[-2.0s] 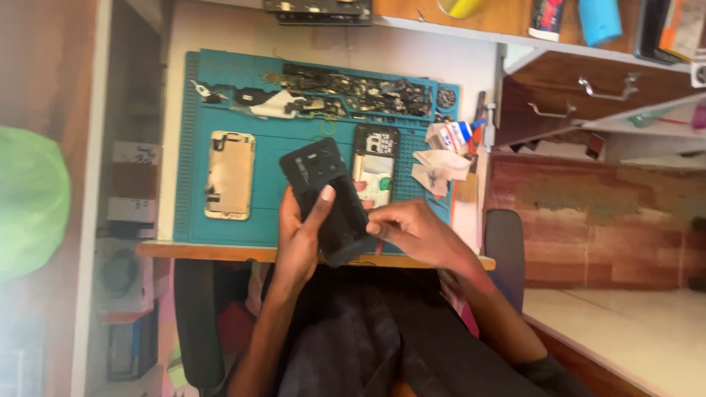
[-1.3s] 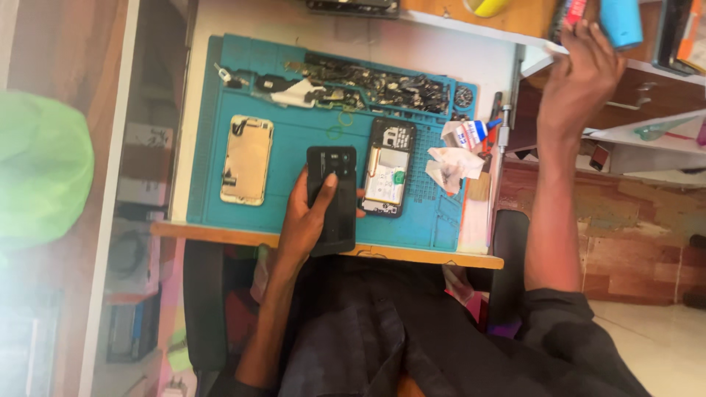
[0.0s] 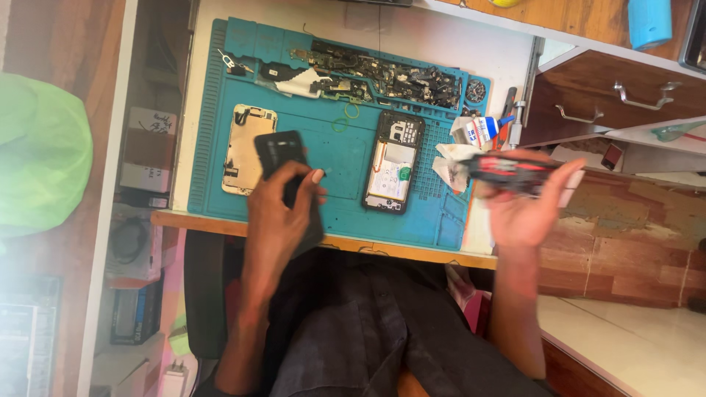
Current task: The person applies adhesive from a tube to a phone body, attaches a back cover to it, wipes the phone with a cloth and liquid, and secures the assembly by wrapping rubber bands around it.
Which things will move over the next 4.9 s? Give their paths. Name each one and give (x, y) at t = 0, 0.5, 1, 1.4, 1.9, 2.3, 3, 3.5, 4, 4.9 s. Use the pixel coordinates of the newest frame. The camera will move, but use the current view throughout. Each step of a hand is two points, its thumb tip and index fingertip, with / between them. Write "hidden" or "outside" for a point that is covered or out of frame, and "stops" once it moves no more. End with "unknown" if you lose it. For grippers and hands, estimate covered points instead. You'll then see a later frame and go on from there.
black phone back cover: (289, 190) (302, 164) (373, 214) (388, 205) (384, 204) (385, 204) (382, 203) stops
black and red glue tube: (518, 176) (500, 173) (464, 202) (432, 231) (416, 235) (414, 237) (412, 234) (430, 221) (426, 224) (436, 215)
small black glue cap: (323, 174) (325, 195) stops
left hand: (320, 169)/(318, 177) (321, 169)/(324, 119) (312, 200)/(368, 135) (316, 174)/(403, 141) (313, 181)/(395, 137) (316, 182)/(396, 137) (312, 183)/(393, 135) (314, 183)/(393, 136) (313, 182)/(391, 137) (309, 184)/(387, 133)
right hand: (584, 164)/(520, 167) (553, 157)/(496, 151) (528, 193)/(446, 172) (489, 245)/(422, 187) (475, 254)/(418, 192) (468, 251)/(422, 192) (467, 246)/(417, 191) (485, 232)/(435, 178) (474, 232)/(427, 183) (483, 221)/(438, 171)

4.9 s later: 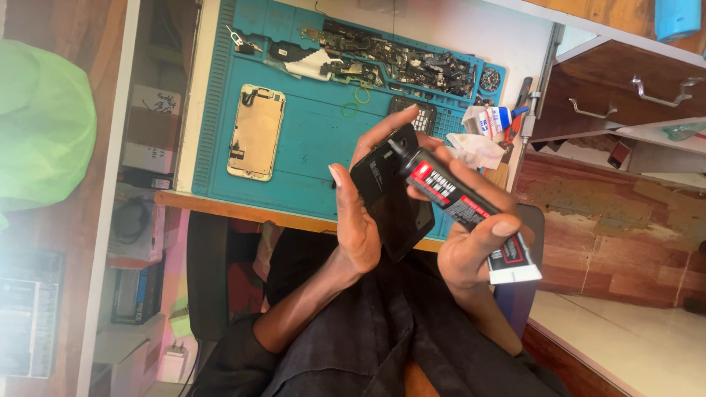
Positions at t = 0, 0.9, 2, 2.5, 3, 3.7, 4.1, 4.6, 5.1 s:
black phone back cover: (393, 193) (393, 196) (391, 194) (393, 195) (383, 187) (454, 177) (456, 200) (398, 180) (392, 171)
black and red glue tube: (468, 207) (478, 198) (484, 197) (479, 198) (515, 198) (570, 126) (568, 122) (555, 170) (435, 247)
left hand: (322, 170)/(405, 120) (323, 168)/(405, 116) (321, 169)/(405, 114) (319, 170)/(405, 114) (303, 166)/(376, 100) (406, 260)/(337, 131) (329, 172)/(428, 123) (370, 130)/(434, 105) (360, 124)/(420, 100)
right hand: (503, 216)/(456, 162) (514, 209)/(469, 156) (524, 210)/(476, 153) (519, 214)/(471, 155) (565, 216)/(509, 159) (578, 139)/(566, 100) (584, 136)/(561, 100) (618, 199)/(565, 137) (464, 264)/(413, 205)

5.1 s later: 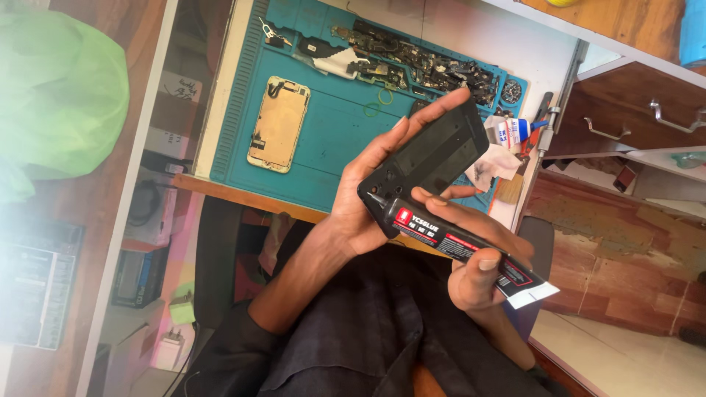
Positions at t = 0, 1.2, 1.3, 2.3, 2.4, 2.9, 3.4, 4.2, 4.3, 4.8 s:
black and red glue tube: (463, 245) (464, 239) (459, 241) (469, 232) (475, 225) (472, 231) (482, 213) (474, 217) (480, 209) (484, 207)
right hand: (495, 263)/(440, 203) (490, 244)/(440, 195) (487, 247)/(437, 197) (497, 240)/(446, 193) (504, 228)/(454, 187) (502, 229)/(451, 189) (511, 217)/(461, 179) (504, 214)/(457, 175) (512, 212)/(463, 172) (514, 208)/(467, 171)

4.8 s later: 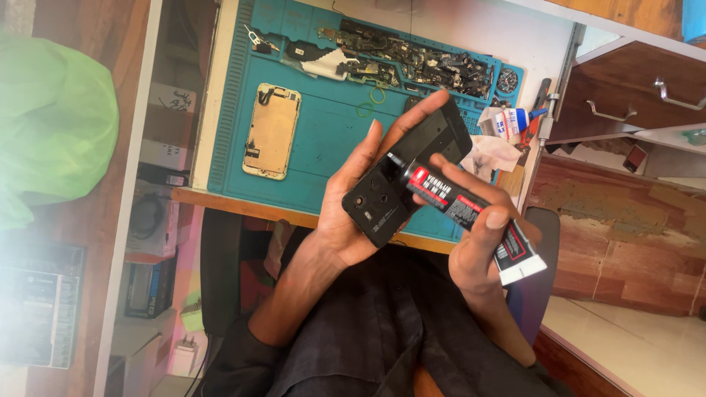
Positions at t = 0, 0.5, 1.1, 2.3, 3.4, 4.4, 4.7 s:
black and red glue tube: (469, 212) (478, 206) (479, 205) (496, 189) (496, 193) (514, 181) (520, 170)
left hand: (371, 112)/(437, 101) (370, 122)/(430, 96) (367, 123)/(427, 94) (372, 124)/(426, 94) (375, 123)/(429, 97) (380, 124)/(435, 96) (381, 126)/(434, 98)
right hand: (498, 213)/(452, 174) (508, 209)/(460, 168) (510, 202)/(459, 164) (526, 190)/(479, 148) (525, 193)/(479, 152) (544, 176)/(495, 142) (548, 168)/(501, 138)

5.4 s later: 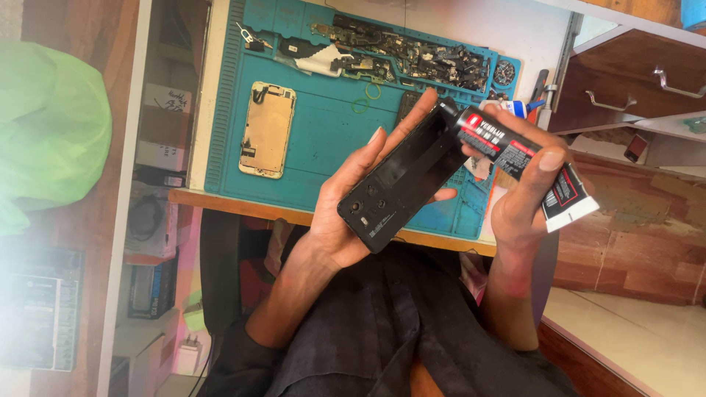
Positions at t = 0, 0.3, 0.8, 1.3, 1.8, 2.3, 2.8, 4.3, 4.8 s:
black phone back cover: (403, 175) (402, 175) (402, 176) (405, 199) (402, 195) (400, 196) (401, 195) (399, 188) (398, 186)
black and red glue tube: (523, 158) (522, 154) (519, 158) (571, 149) (483, 195) (473, 195) (471, 196) (477, 201) (487, 193)
left hand: (373, 127)/(427, 94) (373, 129)/(425, 95) (373, 127)/(426, 93) (388, 186)/(430, 96) (350, 134)/(429, 107) (358, 134)/(434, 109) (361, 139)/(433, 114) (358, 148)/(419, 111) (357, 157)/(412, 112)
right hand: (550, 154)/(504, 120) (552, 151)/(503, 120) (548, 153)/(501, 127) (624, 155)/(561, 121) (506, 198)/(462, 148) (492, 199)/(449, 147) (496, 198)/(454, 148) (504, 202)/(459, 161) (511, 191)/(468, 148)

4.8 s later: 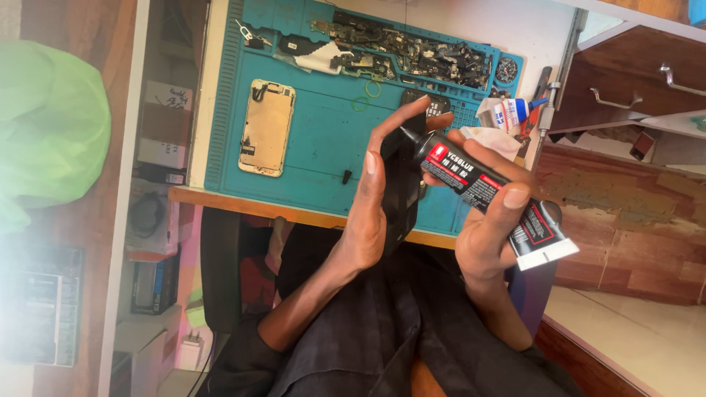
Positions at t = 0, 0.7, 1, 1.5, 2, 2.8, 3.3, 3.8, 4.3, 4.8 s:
black and red glue tube: (492, 193) (492, 189) (491, 189) (490, 185) (490, 183) (499, 181) (500, 178) (502, 182) (503, 178) (529, 154)
left hand: (361, 156)/(417, 110) (360, 161)/(411, 109) (358, 161)/(410, 109) (356, 162)/(409, 108) (354, 159)/(407, 101) (355, 162)/(411, 95) (353, 158)/(411, 99) (357, 160)/(415, 99) (358, 158)/(417, 99) (335, 173)/(365, 85)
right hand: (517, 191)/(474, 147) (515, 191)/(469, 152) (518, 190)/(473, 146) (512, 182)/(472, 145) (516, 178)/(472, 145) (518, 177)/(475, 142) (523, 173)/(479, 139) (526, 176)/(481, 139) (528, 173)/(484, 136) (572, 155)/(527, 120)

